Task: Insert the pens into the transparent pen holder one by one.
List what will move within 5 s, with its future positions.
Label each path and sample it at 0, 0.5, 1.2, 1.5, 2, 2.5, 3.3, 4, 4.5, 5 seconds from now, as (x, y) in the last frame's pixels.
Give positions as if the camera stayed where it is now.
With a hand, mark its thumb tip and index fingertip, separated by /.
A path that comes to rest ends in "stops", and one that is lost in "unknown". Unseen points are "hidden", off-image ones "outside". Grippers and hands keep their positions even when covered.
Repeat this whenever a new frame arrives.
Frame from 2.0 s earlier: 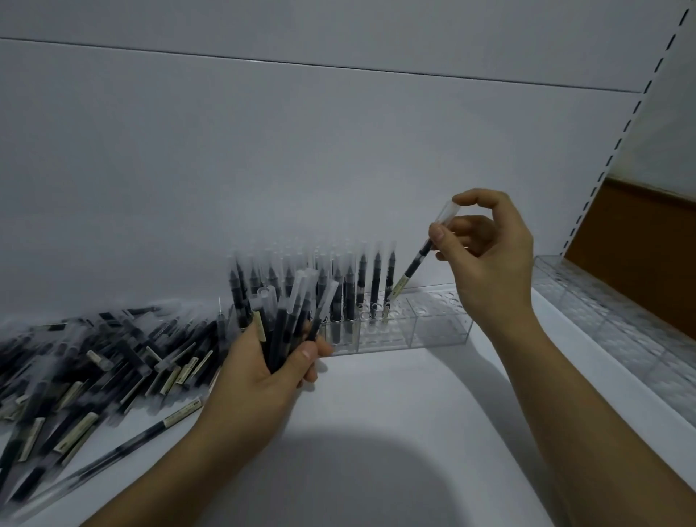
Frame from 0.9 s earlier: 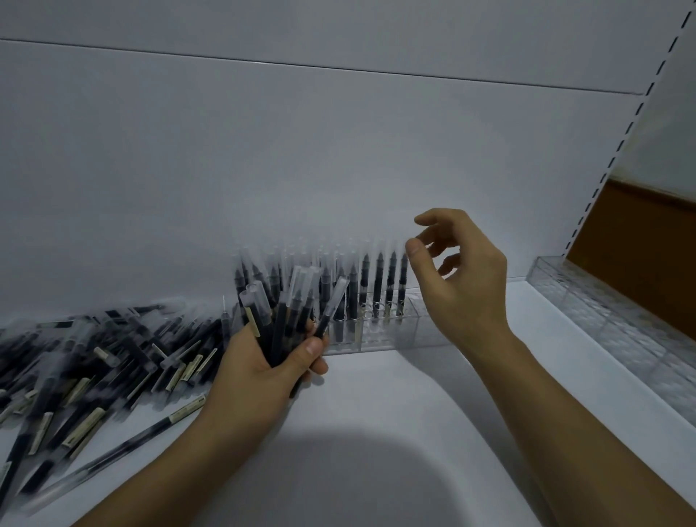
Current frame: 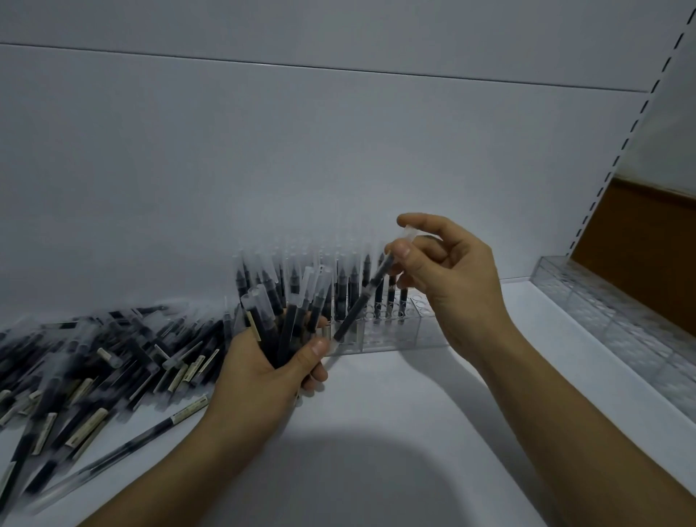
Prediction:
black pen with clear cap: (367, 293) (403, 269) (376, 282) (373, 283) (368, 290) hidden hidden hidden hidden hidden
black pen with clear cap: hidden (321, 310) (324, 310) (324, 310) (325, 307) (335, 319) (410, 261) (390, 278) (390, 282) (382, 290)
left hand: (322, 339)/(329, 338) (316, 333)/(314, 336) (307, 340)/(313, 328) (309, 340)/(313, 329) (306, 334)/(312, 329) (313, 319)/(326, 331) (312, 334)/(323, 333) (308, 334)/(316, 331) (308, 334)/(313, 329) (313, 333)/(318, 326)
right hand: (395, 247)/(399, 223) (434, 219)/(434, 228) (363, 245)/(391, 238) (363, 250)/(381, 234) (379, 260)/(388, 245) (364, 276)/(379, 240) (428, 230)/(442, 208) (398, 257)/(402, 235) (401, 255)/(403, 232) (394, 256)/(400, 235)

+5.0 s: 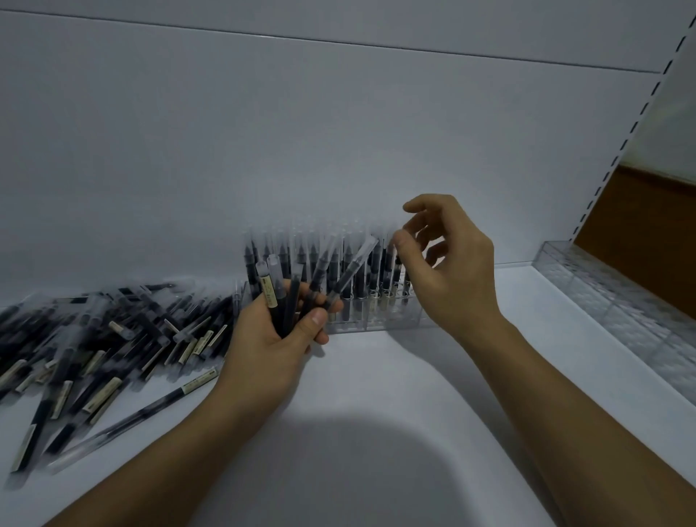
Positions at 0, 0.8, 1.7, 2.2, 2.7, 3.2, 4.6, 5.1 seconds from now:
bunch of black pens: (284, 301) (287, 302) (283, 300) (280, 301) (280, 300) (292, 306) (303, 310) (299, 308)
black pen with clear cap: (340, 284) (411, 262) (412, 251) (405, 260) hidden hidden hidden hidden
black pen with clear cap: (316, 281) (314, 284) (347, 286) (338, 282) (344, 278) (353, 285) (427, 248) (416, 262)
right hand: (400, 234)/(406, 213) (434, 215)/(433, 184) (428, 222)/(429, 194) (417, 232)/(415, 211) (398, 247)/(389, 225) (377, 251)/(380, 224) (436, 214)/(445, 197) (419, 231)/(422, 219)

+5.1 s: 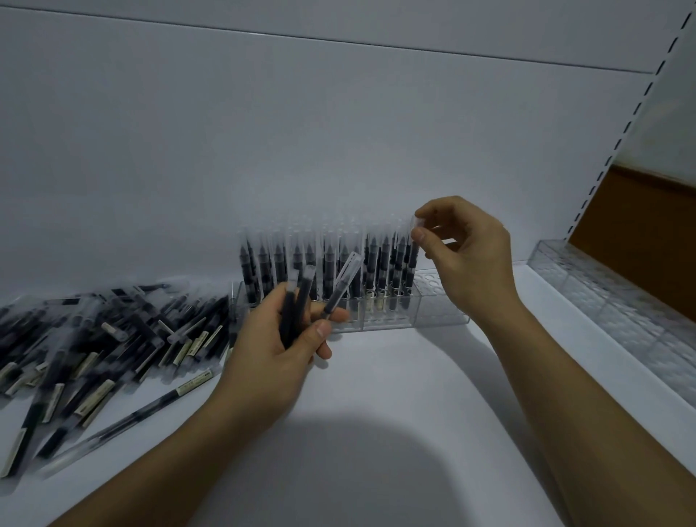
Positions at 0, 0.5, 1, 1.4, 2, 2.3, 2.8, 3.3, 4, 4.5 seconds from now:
black pen with clear cap: (333, 299) (331, 296) (350, 283) (388, 252) (397, 252) (384, 263) (380, 266) (376, 274) hidden hidden
black pen with clear cap: hidden hidden hidden hidden (331, 305) (326, 292) (327, 293) (327, 290) (394, 237) (418, 219)
black pen with clear cap: hidden hidden hidden hidden (293, 328) (286, 322) (287, 323) (287, 321) (282, 303) (304, 309)
left hand: (322, 320)/(322, 316) (321, 322)/(322, 313) (324, 313)/(325, 312) (315, 326)/(325, 315) (317, 322)/(325, 305) (309, 316)/(318, 306) (311, 315)/(320, 303) (310, 314)/(318, 301) (295, 293)/(323, 289) (312, 316)/(333, 287)
right hand: (415, 231)/(419, 218) (379, 252)/(376, 242) (372, 247)/(387, 221) (420, 211)/(439, 199) (417, 214)/(431, 199) (392, 239)/(400, 218) (388, 236)/(390, 213) (389, 237)/(387, 210) (386, 239)/(391, 224) (392, 239)/(448, 152)

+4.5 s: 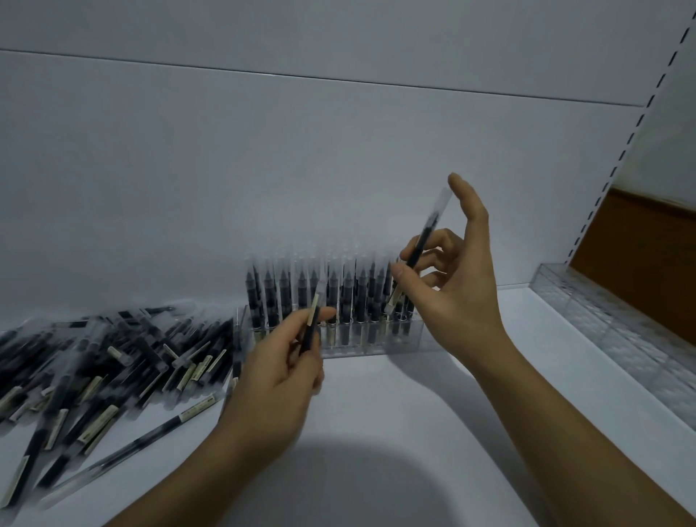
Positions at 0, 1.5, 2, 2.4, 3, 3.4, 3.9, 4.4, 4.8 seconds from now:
black pen with clear cap: (420, 247) (390, 295) hidden hidden hidden hidden hidden hidden hidden
black pen with clear cap: (308, 335) (340, 322) (345, 328) (343, 327) (429, 223) (436, 219) (436, 233) (424, 256) (421, 262)
left hand: (315, 341)/(337, 313) (326, 355)/(338, 321) (323, 348)/(332, 320) (318, 340)/(318, 317) (323, 369)/(338, 328) (329, 375)/(338, 330) (324, 377)/(336, 329) stops
right hand: (395, 266)/(449, 183) (397, 267)/(395, 242) (363, 290)/(358, 275) (359, 328)/(348, 311) (434, 245)/(434, 234) (444, 245)/(433, 224) (432, 253)/(425, 235) (418, 274)/(432, 197) (431, 259)/(433, 206)

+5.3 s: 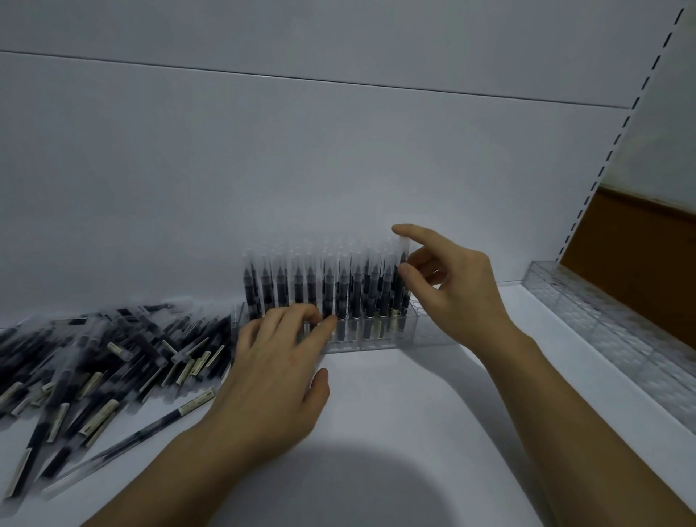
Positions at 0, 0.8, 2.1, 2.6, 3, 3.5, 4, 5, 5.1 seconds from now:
thick bunch of black pens: hidden outside outside outside outside outside (37, 274) (305, 284) (312, 287)
black pen with clear cap: hidden hidden hidden hidden hidden hidden hidden (461, 257) (452, 269)
left hand: (323, 371)/(332, 319) (312, 373)/(321, 321) outside outside outside outside (145, 260)/(149, 251) (330, 294)/(329, 285) (330, 296)/(330, 281)
right hand: (403, 265)/(396, 227) (377, 282)/(377, 246) (106, 405)/(105, 376) (102, 397)/(102, 368) (106, 399)/(108, 368) (105, 397)/(109, 365) (219, 252)/(205, 251) (472, 227)/(457, 224) (460, 240)/(446, 238)

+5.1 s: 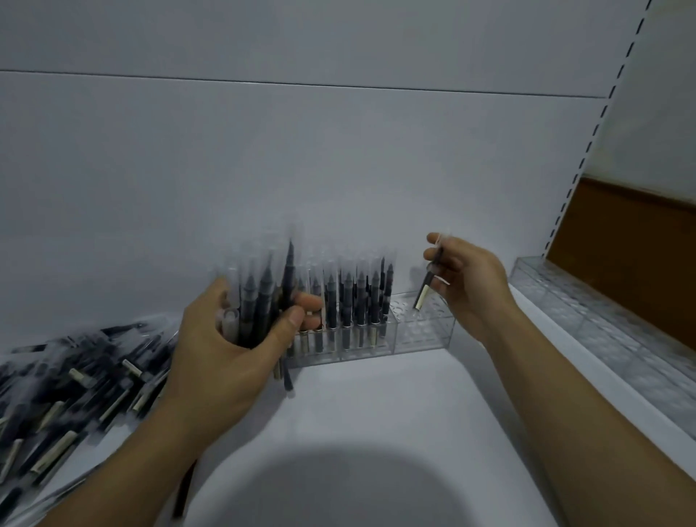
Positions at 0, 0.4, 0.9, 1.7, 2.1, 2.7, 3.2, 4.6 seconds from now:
thick bunch of black pens: (261, 308) (271, 315) (263, 321) (271, 324) (273, 325) (283, 329) stops
black pen with clear cap: (432, 272) (417, 278) (392, 270) (369, 290) (364, 303) hidden hidden hidden
black pen with clear cap: hidden hidden hidden (300, 320) (312, 316) (325, 321) (376, 284) (376, 284)
left hand: (295, 311)/(297, 294) (300, 330)/(301, 312) (290, 334)/(293, 329) (299, 344)/(299, 333) (300, 348)/(304, 325) (309, 349)/(311, 330) (306, 344)/(306, 346) (309, 343)/(306, 336)
right hand: (439, 242)/(425, 240) (424, 247)/(412, 247) (408, 244)/(402, 229) (370, 273)/(373, 245) (362, 282)/(362, 256) (335, 298)/(339, 259) (387, 254)/(395, 218) (376, 259)/(378, 231)

